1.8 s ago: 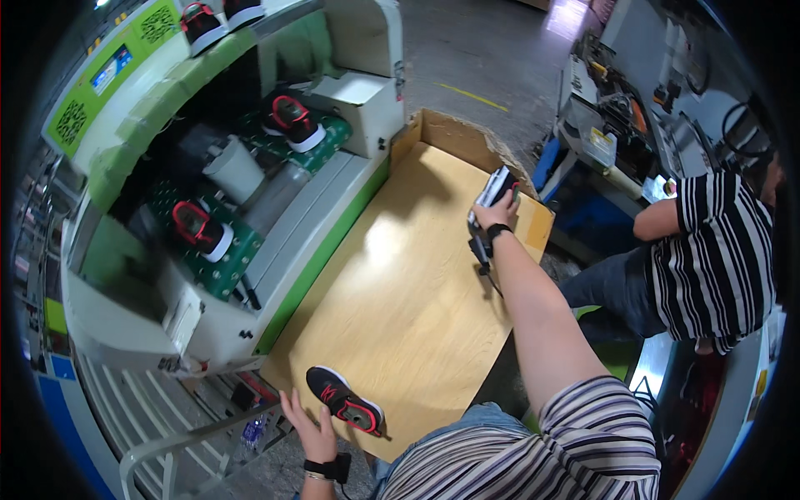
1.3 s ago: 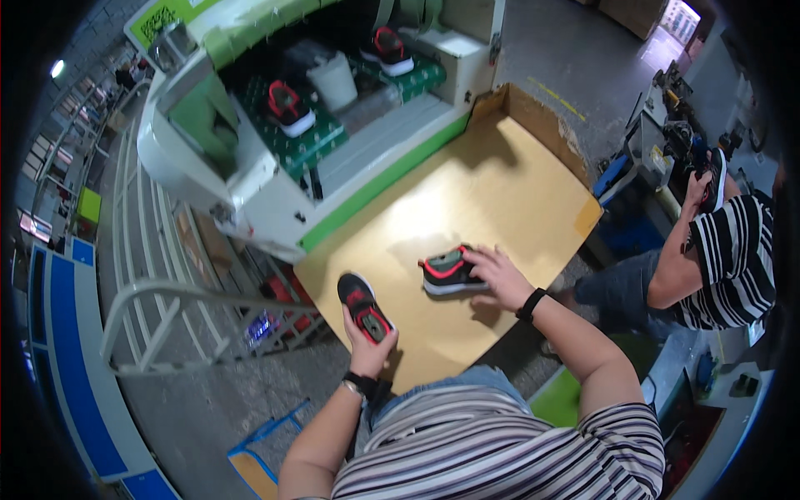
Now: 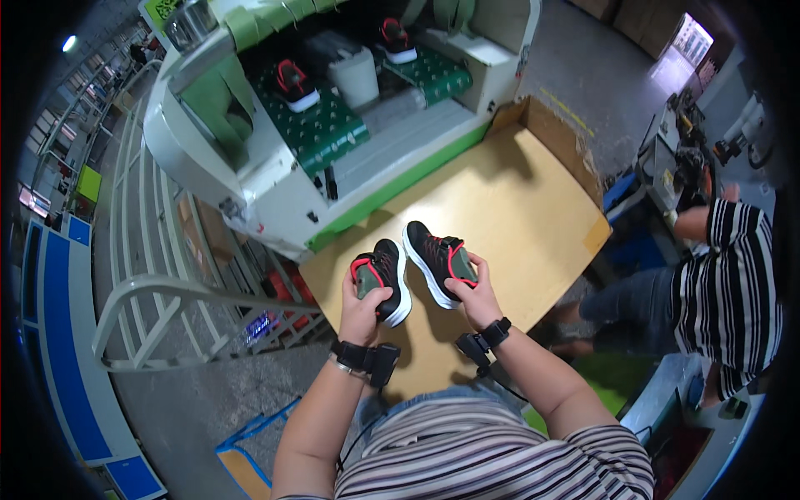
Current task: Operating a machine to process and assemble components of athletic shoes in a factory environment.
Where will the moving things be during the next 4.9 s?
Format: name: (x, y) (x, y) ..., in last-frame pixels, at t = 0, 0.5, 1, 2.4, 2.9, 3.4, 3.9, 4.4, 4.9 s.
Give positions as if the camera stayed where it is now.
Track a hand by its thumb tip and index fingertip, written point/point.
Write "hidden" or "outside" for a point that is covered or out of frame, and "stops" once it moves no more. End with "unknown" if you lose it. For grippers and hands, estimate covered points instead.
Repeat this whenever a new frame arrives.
black and red sneaker: (381, 280) (317, 90) (267, 52) stops
black and red sneaker: (438, 261) (417, 51) (390, 15) stops
black and red sneaker: hidden hidden (520, 216) (433, 292) stops
left hand: (388, 289)/(366, 260) (345, 115)/(294, 99) (396, 349)/(370, 317) unknown
right hand: (448, 280)/(464, 256) (428, 81)/(443, 56) (420, 366)/(408, 330) (435, 322)/(446, 283) stops

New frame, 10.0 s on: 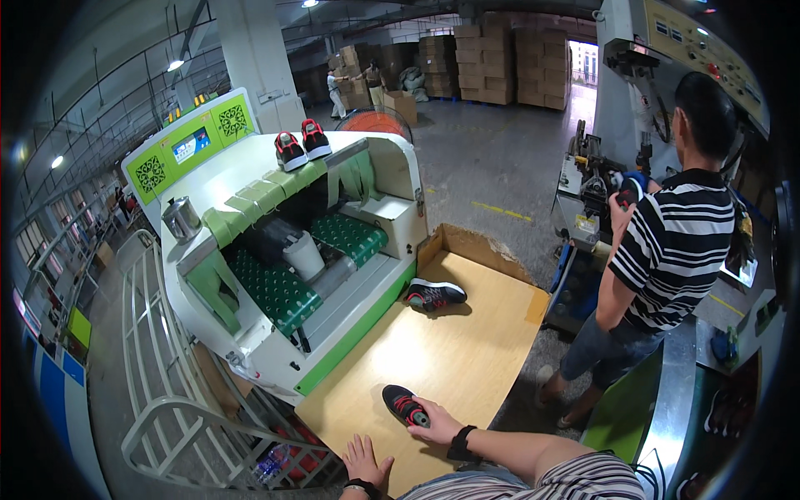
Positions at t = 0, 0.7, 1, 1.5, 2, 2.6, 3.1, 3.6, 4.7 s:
black and red sneaker: (434, 295) (434, 294) (422, 305) (440, 363) (403, 372) (434, 395) (445, 397) (445, 397) (438, 393)
black and red sneaker: hidden hidden hidden (386, 332) (386, 332) (386, 332) (401, 338) (384, 349) (354, 433)
right hand: (412, 426)/(416, 397) (458, 310)/(479, 284) (435, 312)/(444, 303) (432, 373)/(460, 331) (408, 389)/(417, 356) (436, 410)/(450, 392) (434, 358)/(437, 322) (425, 351)/(420, 327) (444, 415)/(456, 385)

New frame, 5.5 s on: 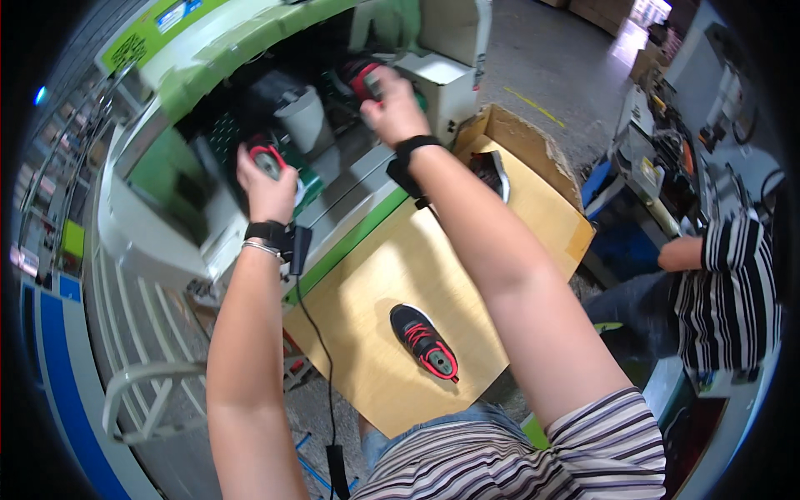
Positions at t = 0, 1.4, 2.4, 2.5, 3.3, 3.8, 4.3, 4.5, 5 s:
black and red sneaker: (424, 341) (425, 343) (428, 285) (422, 219) (329, 103) stops
black and red sneaker: (362, 77) (328, 89) (328, 89) (328, 89) (328, 89) (328, 89) hidden hidden hidden
black and red sneaker: (264, 159) (241, 138) (241, 138) (241, 138) (241, 138) (241, 138) hidden hidden hidden
black and red sneaker: (490, 175) (387, 356) (353, 307) (315, 253) (240, 173) stops
black and red sneaker: hidden hidden (517, 204) (517, 204) (498, 185) (469, 294) (433, 345) stops
left hand: (281, 165)/(242, 145) (406, 406)/(378, 383) (360, 313)/(315, 274) (334, 268)/(279, 223) (387, 393)/(352, 362) (394, 384)/(361, 354) unknown
right hand: (367, 110)/(379, 74) (433, 383)/(439, 335) (440, 296)/(454, 260) (431, 237)/(452, 200) (496, 202)/(514, 189) (487, 329)/(494, 304) (435, 369)/(436, 339) stops

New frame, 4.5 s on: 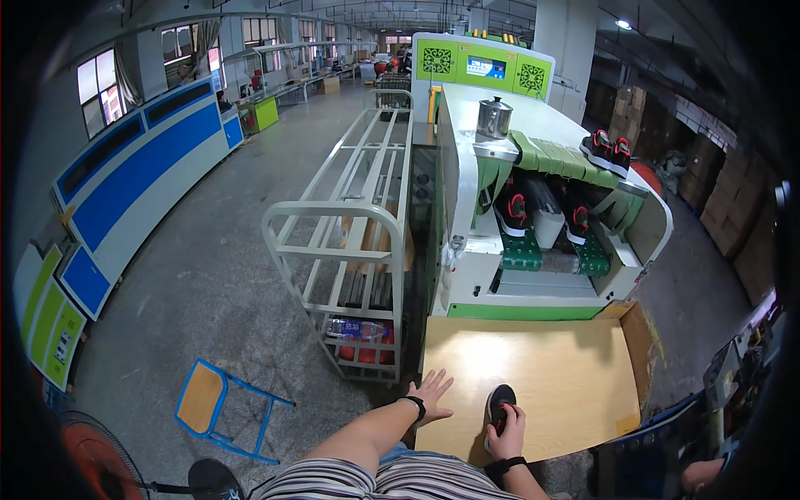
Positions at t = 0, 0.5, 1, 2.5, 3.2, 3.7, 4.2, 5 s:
black and red sneaker: (500, 414) (501, 414) (502, 414) (484, 431) (484, 431) (492, 422) (551, 374) (584, 229)
black and red sneaker: hidden hidden (609, 391) (572, 343) (523, 383) (549, 308) (521, 229) (515, 213)
right hand: (492, 428)/(507, 407) (495, 428)/(507, 408) (496, 427)/(514, 411) (570, 367)/(591, 357) (523, 377)/(518, 374) (483, 441)/(516, 418) (567, 380)/(583, 367) (601, 331)/(618, 326)

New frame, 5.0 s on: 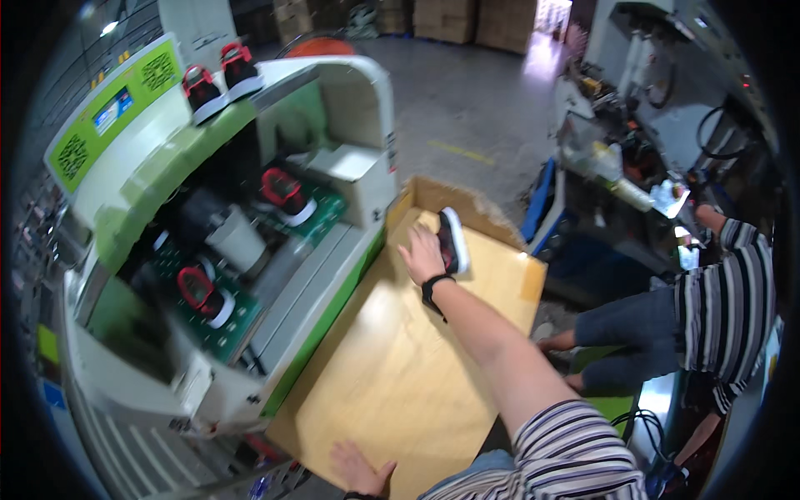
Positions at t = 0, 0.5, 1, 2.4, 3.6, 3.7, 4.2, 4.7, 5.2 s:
black and red sneaker: (451, 242) (441, 288) (418, 455) (416, 455) (412, 441) (409, 442) (426, 466) stops
left hand: (396, 464)/(347, 441) (393, 460)/(342, 440) (393, 449)/(349, 432) (397, 459)/(365, 441) (392, 475)/(364, 455) (391, 478)/(365, 458) outside outside outside
right hand: (403, 251)/(415, 226) (454, 308)/(460, 297) (448, 456)/(449, 424) (428, 440)/(416, 426) (425, 448)/(414, 431) (425, 448)/(413, 432) outside outside (497, 497)/(514, 493)

